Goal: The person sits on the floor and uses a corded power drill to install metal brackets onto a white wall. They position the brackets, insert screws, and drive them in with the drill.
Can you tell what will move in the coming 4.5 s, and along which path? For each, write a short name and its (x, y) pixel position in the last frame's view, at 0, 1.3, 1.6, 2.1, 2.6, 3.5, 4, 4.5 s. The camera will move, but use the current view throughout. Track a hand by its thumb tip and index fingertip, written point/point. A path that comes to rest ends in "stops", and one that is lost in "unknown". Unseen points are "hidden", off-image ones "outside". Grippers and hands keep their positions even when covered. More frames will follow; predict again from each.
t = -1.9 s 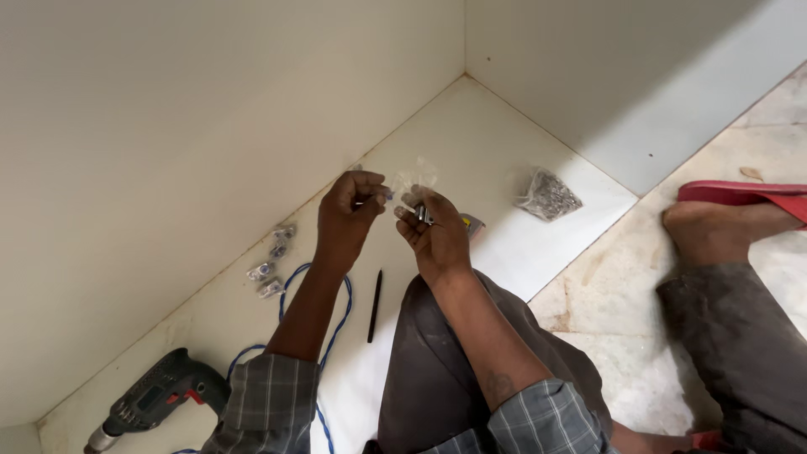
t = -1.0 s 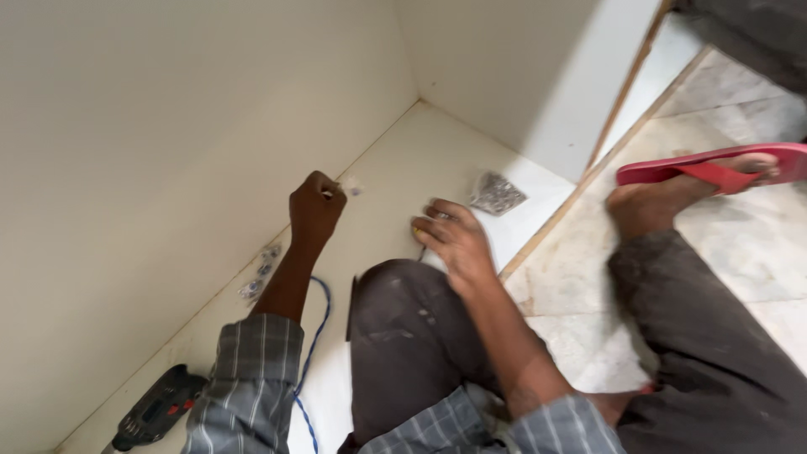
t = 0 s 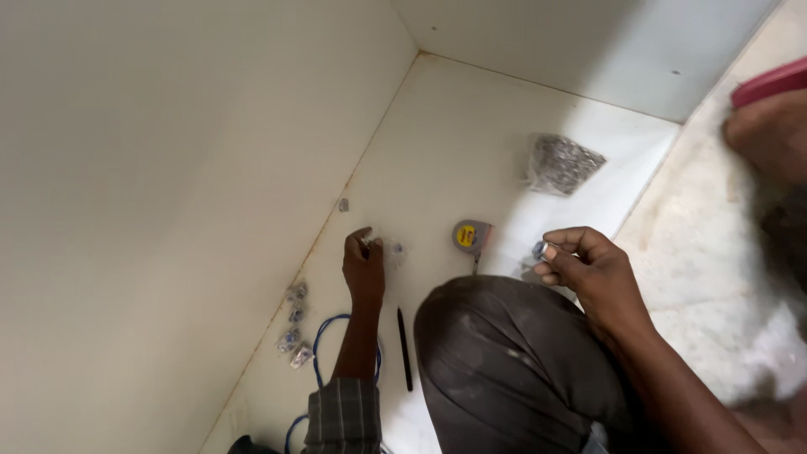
dark corded power drill: (250, 446) (214, 363) (208, 354) (239, 348) (381, 186) (440, 135) (432, 130) (431, 127)
small metal bracket: (540, 250) (500, 219) (502, 205) (505, 202) (485, 173) (502, 165) (511, 160) hidden
small clear plastic wrapper: (390, 251) (397, 203) (397, 203) (397, 203) hidden hidden hidden hidden
left hand: (377, 240)/(369, 231) (242, 355)/(244, 377) (264, 347)/(250, 354) (292, 398)/(279, 386) (361, 300)/(352, 249) (411, 210)/(413, 178) (414, 203)/(409, 160) (485, 170)/(507, 154)
right hand: (548, 249)/(544, 241) (503, 213)/(503, 205) (506, 204)/(508, 199) (511, 198)/(511, 193) (498, 160)/(490, 156) (500, 135)/(500, 126) (509, 167)/(516, 146) (538, 147)/(534, 139)

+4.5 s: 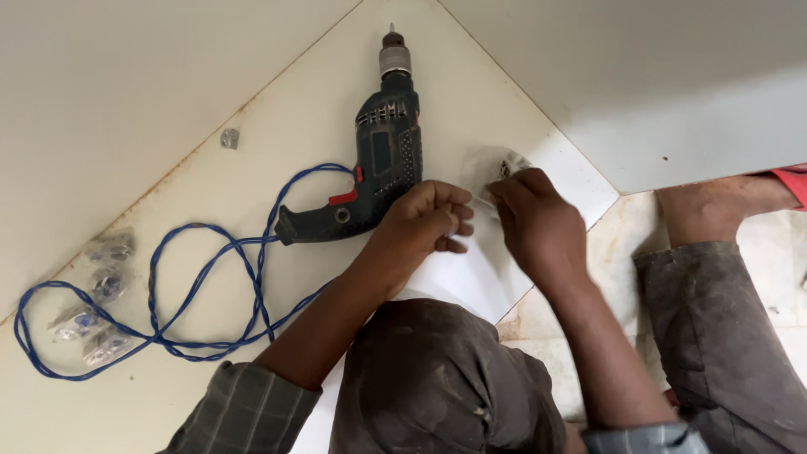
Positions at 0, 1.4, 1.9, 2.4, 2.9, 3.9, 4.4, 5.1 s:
dark corded power drill: (385, 154) (391, 167) (379, 207) (319, 218) (320, 217) (292, 214) (283, 208) (284, 214)
small metal screw: hidden hidden (474, 61) (446, 106) (454, 109) (444, 103) (459, 108) (468, 100)
left hand: (451, 216)/(467, 201) (391, 45)/(367, 52) (454, 115)/(426, 69) (459, 155)/(439, 110) (467, 157)/(449, 114) (467, 152)/(447, 111) (468, 149)/(449, 110) (472, 155)/(434, 91)
right hand: (500, 200)/(495, 190) (530, 172)/(531, 163) (495, 58)/(490, 55) (460, 100)/(457, 96) (470, 114)/(471, 104) (467, 108)/(469, 102) (476, 114)/(487, 105) (490, 109)/(479, 105)

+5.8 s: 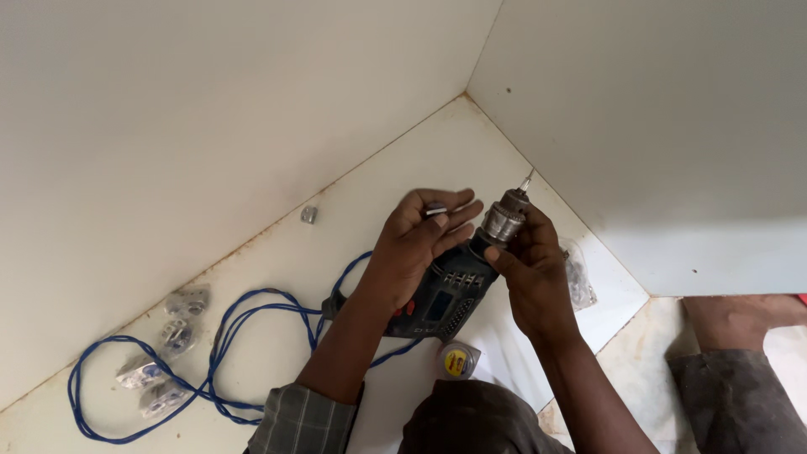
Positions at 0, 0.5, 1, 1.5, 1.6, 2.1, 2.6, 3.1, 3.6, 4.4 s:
dark corded power drill: (449, 290) (454, 292) (501, 258) (368, 306) (368, 309) (366, 293) stops
small metal bracket: (435, 211) (474, 146) outside outside outside (576, 159) (547, 266) (561, 243) (561, 43) (480, 178)
small metal screw: (531, 174) (516, 184) (518, 186) hidden hidden hidden (457, 188) stops
small blue cap: hidden (477, 146) outside outside outside (580, 155) (548, 265) (574, 242) (542, 219) (486, 179)
left hand: (442, 218)/(457, 201) (466, 149)/(469, 137) outside outside outside (582, 169)/(565, 155) (540, 271)/(539, 256) (528, 263)/(523, 229) (398, 364)/(378, 332) (460, 189)/(474, 171)
right hand: (491, 255)/(512, 206) (487, 243)/(490, 216) (487, 245)/(488, 214) (491, 238)/(488, 213) (490, 239)/(488, 215) (539, 231)/(545, 200) (552, 285)/(560, 251) (574, 249)/(570, 228) (585, 42)/(578, 56) (485, 183)/(497, 174)

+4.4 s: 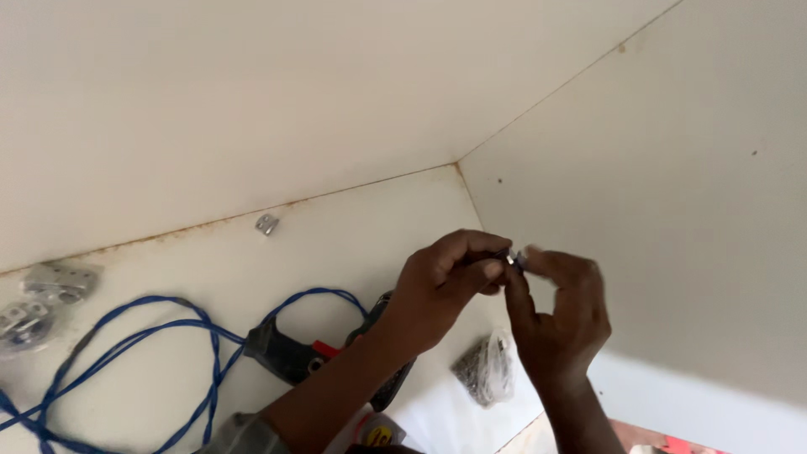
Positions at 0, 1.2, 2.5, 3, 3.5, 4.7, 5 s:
small metal bracket: (513, 259) (474, 237) (639, 102) (650, 105) (652, 104) (664, 95) (665, 93)
small blue cap: (520, 261) hidden (404, 225) stops
left hand: (494, 261)/(505, 248) (459, 235)/(464, 232) (626, 112)/(622, 100) (632, 113)/(629, 107) (631, 111)/(633, 102) (640, 116)/(644, 92) (641, 113)/(646, 90)
right hand: (512, 264)/(534, 262) (492, 269)/(506, 256) (653, 151)/(650, 128) (659, 147)/(654, 122) (664, 138)/(658, 116) (682, 144)/(674, 112) (682, 137)/(674, 105)

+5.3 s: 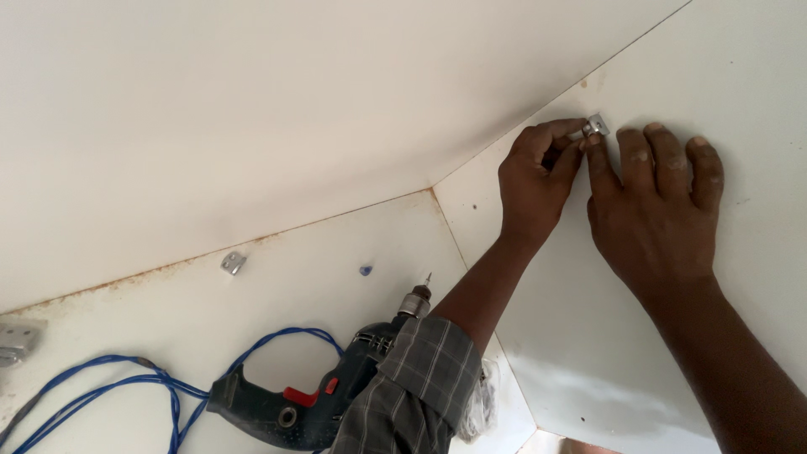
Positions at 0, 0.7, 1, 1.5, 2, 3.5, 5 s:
small metal bracket: (595, 126) (598, 125) (597, 126) (601, 123) (602, 124) (606, 129) (617, 130)
left hand: (580, 142)/(581, 122) (577, 141)/(581, 121) (576, 144)/(581, 123) (577, 141)/(582, 121) (579, 141)/(584, 123) (584, 144)/(591, 126) (595, 148)/(599, 130)
right hand: (613, 167)/(605, 138) (614, 165)/(606, 137) (615, 163)/(605, 139) (619, 161)/(607, 134) (616, 158)/(608, 134) (618, 160)/(615, 136) (635, 167)/(627, 142)

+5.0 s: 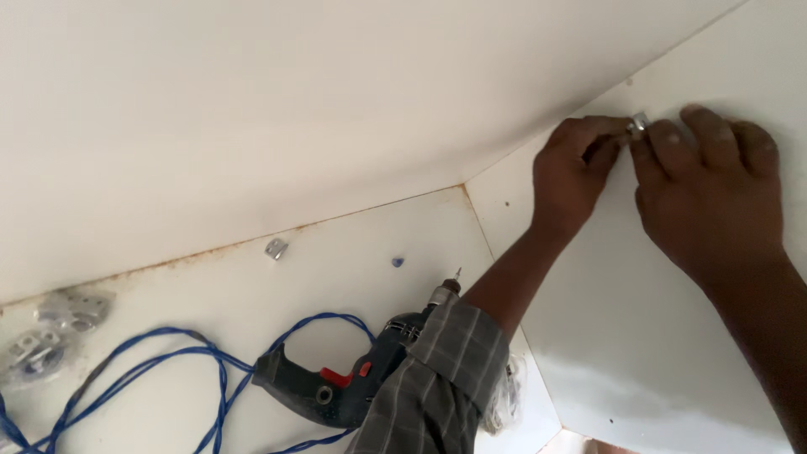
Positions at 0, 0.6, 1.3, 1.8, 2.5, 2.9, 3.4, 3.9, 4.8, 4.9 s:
dark corded power drill: (385, 358) (385, 358) (362, 381) (375, 376) (434, 284) (465, 215) (471, 224) (473, 218) stops
small metal bracket: (639, 124) (658, 175) (655, 165) stops
small metal screw: (459, 271) (459, 271) (464, 293) (470, 289) (569, 200) (614, 152) (622, 169) stops
left hand: (617, 142)/(621, 124) (651, 157)/(652, 147) (355, 401)/(387, 356) (366, 390)/(394, 356) (421, 329)/(422, 257) (455, 265)/(460, 202) (458, 270)/(468, 202) (457, 266)/(470, 198) stops
right hand: (658, 160)/(650, 134) (664, 222)/(666, 185) (665, 196)/(668, 168) (664, 195)/(664, 167) (657, 185)/(661, 167) (668, 190)/(668, 167) (660, 187)/(660, 168) (659, 193)/(662, 168) stops

